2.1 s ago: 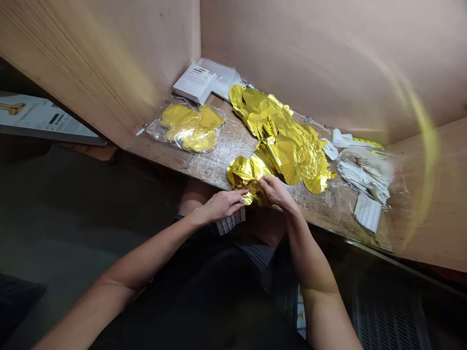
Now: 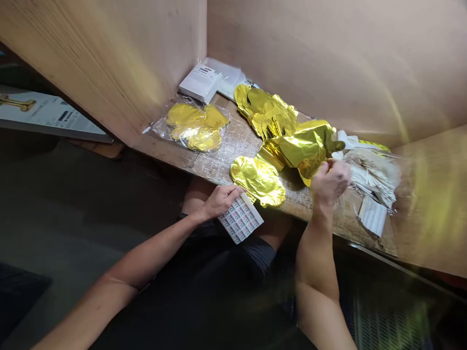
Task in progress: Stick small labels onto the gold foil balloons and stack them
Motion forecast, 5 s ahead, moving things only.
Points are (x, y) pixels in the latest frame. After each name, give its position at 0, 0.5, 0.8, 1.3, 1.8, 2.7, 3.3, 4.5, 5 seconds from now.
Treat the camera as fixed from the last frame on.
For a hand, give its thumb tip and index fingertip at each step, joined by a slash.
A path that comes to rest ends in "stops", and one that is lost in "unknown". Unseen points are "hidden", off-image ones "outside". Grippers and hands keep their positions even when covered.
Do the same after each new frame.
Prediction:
white label sheet: (241, 218) (238, 222) (237, 223) (236, 224) (232, 219) (237, 217) (246, 206) (241, 212) (238, 209)
gold foil balloon: (260, 177) (260, 177) (260, 177) (260, 177) (259, 172) (298, 148) (301, 143) stops
left hand: (310, 190)/(310, 199) (310, 201)/(309, 201) (308, 201)/(305, 204) (309, 200)/(304, 205) (301, 206)/(308, 184) (308, 208)/(314, 194) (306, 190)/(300, 200) (307, 196)/(303, 204) (308, 200)/(313, 199)
right hand: (391, 161)/(385, 161) (312, 196)/(310, 199) (311, 197)/(309, 201) (312, 197)/(310, 199) (323, 189)/(326, 195) (390, 150)/(383, 155) (327, 206)/(332, 213) (326, 194)/(325, 198) (324, 188)/(327, 193)

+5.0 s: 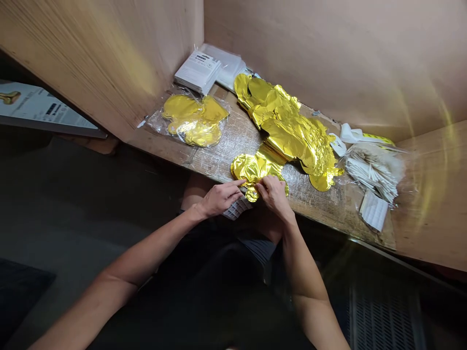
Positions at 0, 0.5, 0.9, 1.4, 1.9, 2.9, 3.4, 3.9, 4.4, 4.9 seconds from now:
white label sheet: (237, 207) (243, 212) (241, 208) (241, 211) (240, 210) (236, 206) (240, 210) (241, 213) (241, 219) (240, 221)
gold foil balloon: (260, 169) (304, 144) (303, 142) (303, 142) (303, 142) (303, 142) hidden hidden hidden hidden
gold foil balloon: hidden (261, 171) (261, 171) (261, 171) (261, 171) (259, 168) (277, 158) (299, 146) stops
left hand: (309, 198)/(314, 197) (312, 193)/(313, 197) (310, 186)/(304, 194) (311, 189)/(306, 197) (311, 188)/(303, 197) (309, 196)/(316, 192) (315, 199)/(318, 199) (312, 192)/(307, 201) (312, 202)/(314, 204) (311, 202)/(317, 200)
right hand: (326, 186)/(328, 191) (398, 153)/(390, 155) (322, 200)/(316, 196) (323, 201)/(324, 203) (323, 202)/(317, 195) (326, 186)/(329, 190) unknown

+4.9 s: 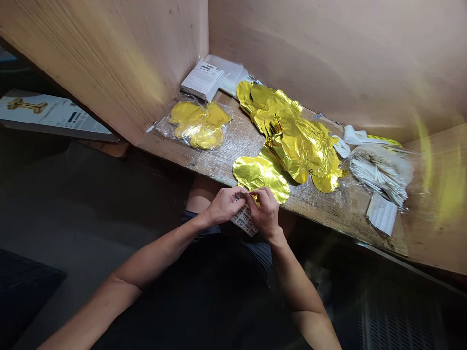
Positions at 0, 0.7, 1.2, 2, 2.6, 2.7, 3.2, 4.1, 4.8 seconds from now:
white label sheet: (244, 220) (243, 220) (246, 213) (249, 202) (244, 203) (244, 204) (235, 204) (245, 204) (239, 201)
gold foil balloon: (263, 173) (263, 173) (262, 170) (306, 142) (306, 143) (306, 143) (306, 143) hidden hidden
gold foil balloon: hidden hidden hidden (265, 170) (265, 170) (265, 170) (265, 169) (305, 145) (304, 144)
left hand: (313, 202)/(319, 201) (313, 202)/(315, 205) (305, 203)/(309, 205) (310, 198)/(315, 197) (309, 190)/(305, 191) (309, 190)/(306, 191) (307, 199)/(309, 199) (311, 192)/(311, 191) (301, 183)/(298, 185)
right hand: (318, 197)/(317, 199) (317, 200)/(315, 199) (327, 187)/(331, 194) (400, 154)/(397, 159) (327, 199)/(323, 197) (326, 202)/(321, 201) (325, 189)/(326, 193) (382, 159)/(376, 159) (332, 203)/(328, 203)

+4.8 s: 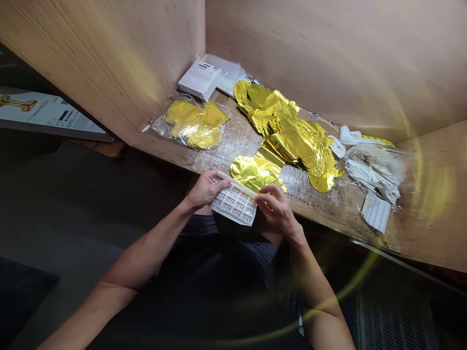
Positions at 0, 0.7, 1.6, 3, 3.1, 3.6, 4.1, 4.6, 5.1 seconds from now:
white label sheet: (236, 202) hidden (244, 211) (243, 221) (245, 221) (242, 212) (238, 205) (239, 206) (234, 202)
gold foil balloon: (260, 170) (260, 169) (301, 142) (310, 145) stops
left hand: (299, 184)/(295, 185) (306, 202)/(306, 204) (313, 200)/(314, 196) (312, 200)/(303, 208) (313, 199)/(304, 208) (313, 202)/(304, 204) (304, 188)/(298, 190) (306, 193)/(302, 193) (300, 182)/(294, 185)
right hand: (330, 203)/(326, 204) (324, 188)/(326, 190) (392, 152)/(397, 151) (316, 208)/(322, 215) (315, 206)/(322, 214) (317, 203)/(318, 206) (327, 205)/(324, 204) (322, 204)/(319, 203) (323, 207)/(318, 201)

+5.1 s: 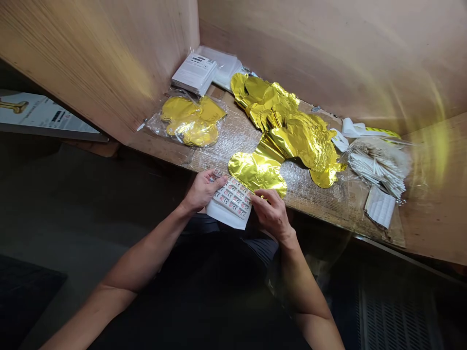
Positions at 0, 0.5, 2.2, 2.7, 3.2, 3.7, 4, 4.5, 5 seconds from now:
white label sheet: (231, 202) (230, 204) (238, 203) (233, 199) (236, 210) (234, 214) (227, 216) (233, 215) (233, 217)
gold foil balloon: (260, 168) (260, 168) hidden (299, 140) stops
left hand: (298, 180)/(292, 183) (298, 184)/(292, 185) (308, 190)/(306, 189) (302, 186)/(298, 186) (306, 191)/(300, 190) (302, 187)/(294, 192) (306, 202)/(305, 203) (309, 205)/(308, 208) (312, 201)/(318, 188)

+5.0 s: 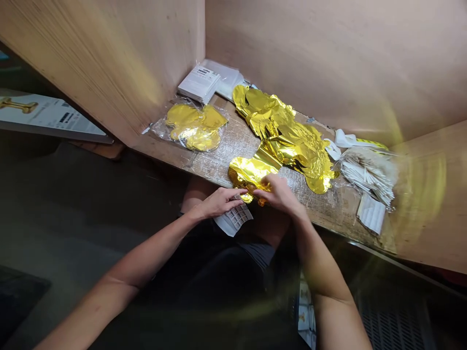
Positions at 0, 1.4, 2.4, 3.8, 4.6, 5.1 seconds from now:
white label sheet: (233, 219) (231, 218) (235, 218) (235, 216) (238, 209) hidden
gold foil balloon: (255, 172) (258, 172) (290, 147) (297, 152) stops
gold foil balloon: hidden hidden (255, 180) (255, 180) (254, 173) (248, 172)
left hand: (311, 205)/(317, 193) (309, 206)/(309, 207) (312, 203)/(314, 194) (306, 197)/(307, 203) (305, 201)/(311, 195) (307, 208)/(304, 211)
right hand: (329, 187)/(335, 188) (322, 189)/(322, 192) (397, 155)/(392, 159) (323, 192)/(321, 196) (322, 188)/(325, 191) (327, 183)/(333, 191)

